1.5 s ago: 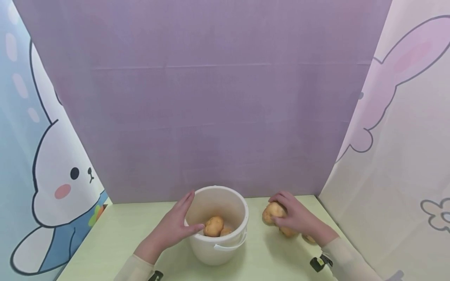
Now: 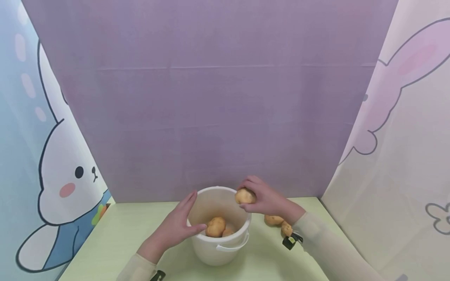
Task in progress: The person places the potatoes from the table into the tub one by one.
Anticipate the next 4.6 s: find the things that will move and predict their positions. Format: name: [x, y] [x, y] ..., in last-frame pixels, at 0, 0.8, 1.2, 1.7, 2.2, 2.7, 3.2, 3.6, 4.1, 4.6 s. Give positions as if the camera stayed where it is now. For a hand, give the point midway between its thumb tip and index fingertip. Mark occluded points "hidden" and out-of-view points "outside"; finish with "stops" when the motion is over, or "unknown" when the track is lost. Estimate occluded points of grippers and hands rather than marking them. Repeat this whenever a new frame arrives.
large yellow potato: [245, 197] [230, 200] [227, 202] [230, 218] stops
right hand: [238, 200] [222, 202] [219, 204] [220, 205] [227, 202] [263, 202] [294, 214] [305, 221] [308, 224] [307, 227]

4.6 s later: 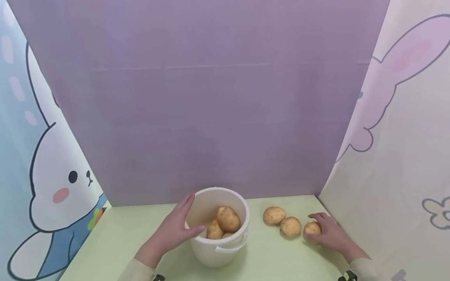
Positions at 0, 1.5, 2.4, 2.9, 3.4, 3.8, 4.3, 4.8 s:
oval yellow potato: [313, 230] [303, 213] [286, 201] [274, 196] [259, 195] [250, 196] [237, 199] [225, 203]
right hand: [305, 226] [295, 213] [276, 202] [263, 198] [249, 197] [240, 199] [228, 202] [216, 206]

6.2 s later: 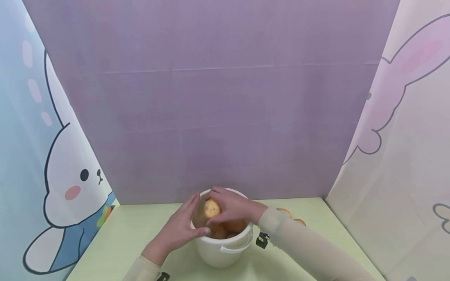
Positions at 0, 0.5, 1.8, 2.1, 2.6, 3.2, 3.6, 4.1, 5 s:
oval yellow potato: [212, 208] [207, 224] stops
round yellow potato: [299, 222] [299, 222] [299, 222] [299, 222] [293, 228] [294, 227] [294, 227] [297, 225] [287, 206]
right hand: [204, 213] [214, 202] [289, 219] [290, 222] [289, 224] [289, 226] [289, 226] [291, 225] [280, 206]

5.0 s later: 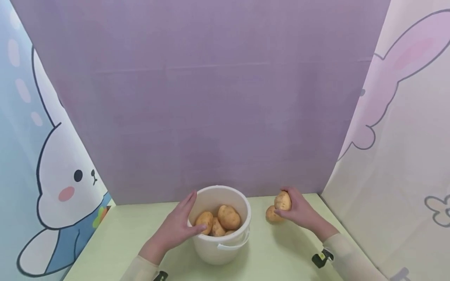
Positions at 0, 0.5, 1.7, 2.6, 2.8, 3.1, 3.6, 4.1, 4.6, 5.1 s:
round yellow potato: [283, 202] [271, 195] [239, 198] [223, 206] [221, 209] [219, 212] [217, 214] [217, 215] [219, 229] [219, 229]
right hand: [277, 203] [264, 196] [230, 200] [215, 208] [213, 211] [211, 213] [209, 216] [209, 216] [209, 215] [229, 194]

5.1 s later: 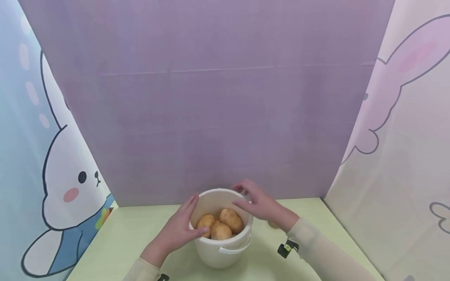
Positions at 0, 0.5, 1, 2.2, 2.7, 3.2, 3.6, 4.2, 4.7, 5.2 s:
small oval yellow potato: [274, 224] [274, 224] [274, 224] [274, 224] [281, 218] [281, 217] [282, 217] [279, 214] [276, 208] [272, 202]
right hand: [231, 197] [260, 200] [271, 208] [270, 216] [270, 216] [270, 217] [270, 217] [268, 213] [266, 208] [262, 202]

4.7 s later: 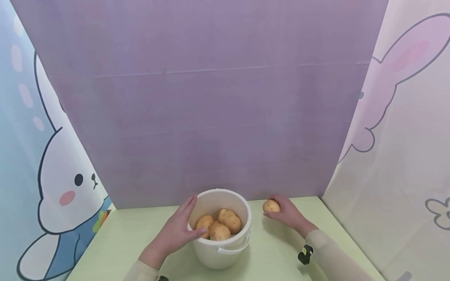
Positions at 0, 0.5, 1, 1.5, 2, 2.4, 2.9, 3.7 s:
small oval yellow potato: [271, 207] [268, 201] [265, 196] [260, 191] [250, 190] [242, 191] [233, 192] [220, 200]
right hand: [265, 207] [260, 202] [257, 197] [252, 192] [243, 193] [234, 194] [225, 196] [213, 201]

